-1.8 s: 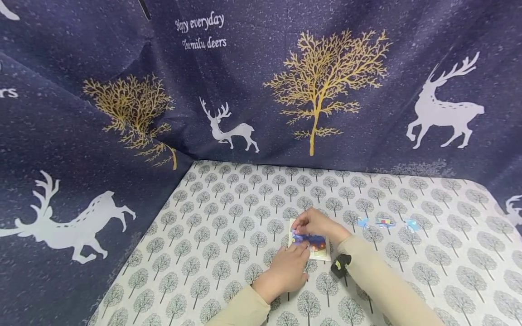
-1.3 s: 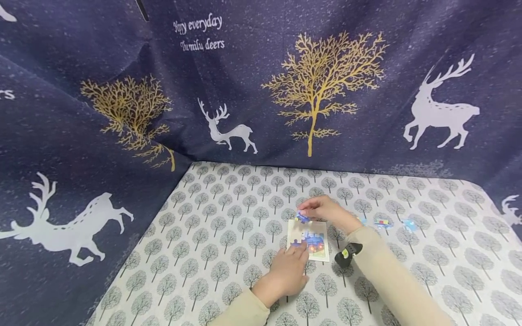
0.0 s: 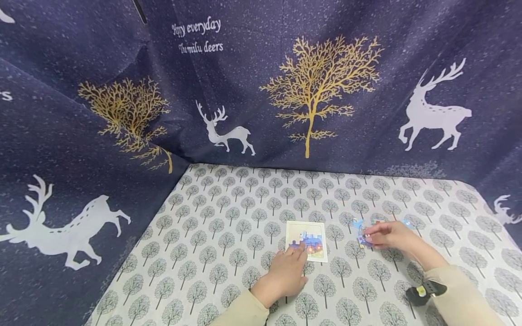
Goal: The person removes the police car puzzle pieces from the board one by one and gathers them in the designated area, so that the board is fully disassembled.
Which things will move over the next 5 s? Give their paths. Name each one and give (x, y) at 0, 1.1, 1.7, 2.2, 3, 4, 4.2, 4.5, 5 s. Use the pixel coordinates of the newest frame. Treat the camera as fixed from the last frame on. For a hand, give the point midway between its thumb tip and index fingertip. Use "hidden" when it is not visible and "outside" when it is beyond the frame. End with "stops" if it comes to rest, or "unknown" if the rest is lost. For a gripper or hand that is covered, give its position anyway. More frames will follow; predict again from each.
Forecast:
right hand: (366, 239) (355, 235) (313, 228) (305, 234) stops

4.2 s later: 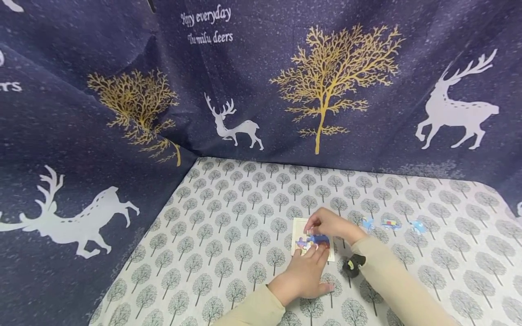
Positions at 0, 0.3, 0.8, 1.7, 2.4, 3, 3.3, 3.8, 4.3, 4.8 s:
blue and white puzzle piece: (313, 236) (313, 238) (313, 238) (314, 238) (311, 235) (315, 236) (314, 235) (313, 236) (312, 234) (332, 219)
right hand: (308, 233) (310, 233) (311, 233) (308, 235) (310, 241) (313, 234) (311, 233) (309, 233) (312, 234) (331, 215)

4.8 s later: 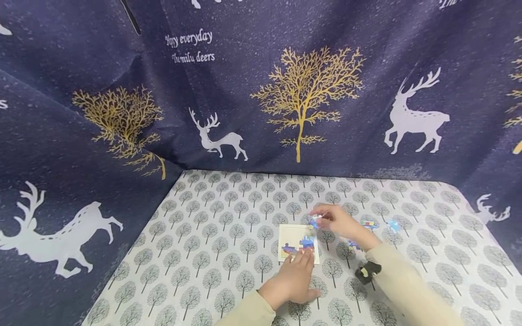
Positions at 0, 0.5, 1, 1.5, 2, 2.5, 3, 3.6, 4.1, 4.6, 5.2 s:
blue and white puzzle piece: (314, 222) (357, 228) (376, 242) stops
mostly blue puzzle piece: (307, 243) (307, 243) (307, 243) (307, 243) (307, 243) (306, 242) (306, 242) (330, 228) (376, 234) (403, 246) (402, 247)
right hand: (313, 219) (356, 224) (378, 240) (380, 244) (364, 233) (309, 236) (308, 239) (333, 226) (381, 232) (407, 243) (407, 243)

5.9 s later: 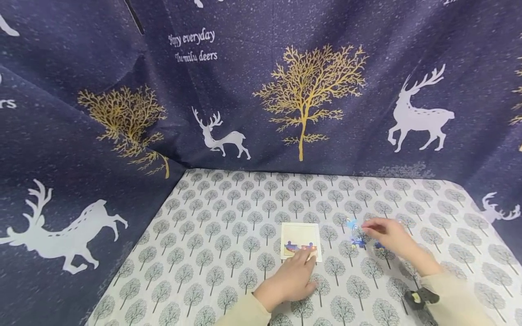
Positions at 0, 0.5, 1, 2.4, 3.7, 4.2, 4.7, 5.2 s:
purple and yellow corner puzzle piece: (291, 248) (291, 248) (290, 247) (290, 248) (290, 249) (288, 250) (280, 248) (284, 242)
left hand: (316, 272) (309, 274) (309, 276) (308, 279) stops
right hand: (363, 230) (311, 235) (287, 244) (288, 242) (287, 246) (284, 248) (277, 246) (283, 239)

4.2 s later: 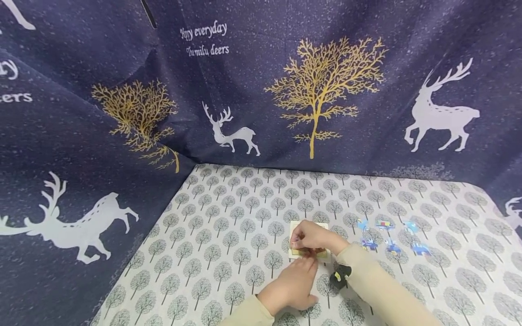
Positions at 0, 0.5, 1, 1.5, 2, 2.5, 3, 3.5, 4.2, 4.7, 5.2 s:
purple and yellow corner puzzle piece: (297, 249) (289, 247) (292, 241) (358, 243) (378, 263) stops
left hand: (318, 281) (319, 282) (318, 282) (318, 282) (318, 282) (318, 283) (319, 280) (321, 278) (332, 278) (330, 280) (330, 282)
right hand: (292, 247) (286, 244) (292, 238) (358, 242) (379, 261) (378, 264) (364, 253) (321, 249) (310, 245) (304, 247) (312, 237)

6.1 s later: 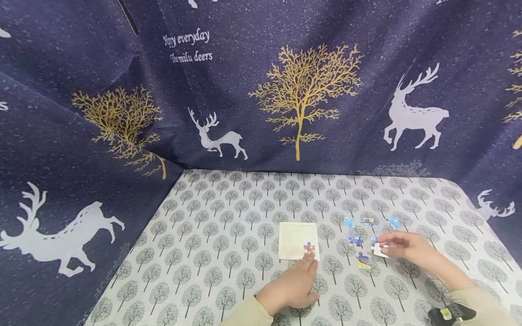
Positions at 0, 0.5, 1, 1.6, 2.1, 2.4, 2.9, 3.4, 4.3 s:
purple, red and yellow edge puzzle piece: (379, 249) (389, 260) (385, 262) (391, 263) stops
left hand: (318, 280) (318, 280) (318, 280) (320, 282) (319, 280) (319, 281) (317, 283) (305, 282) unknown
right hand: (380, 247) (391, 258) (385, 259) (312, 244) (306, 246) (308, 248) (310, 247) (313, 242) unknown

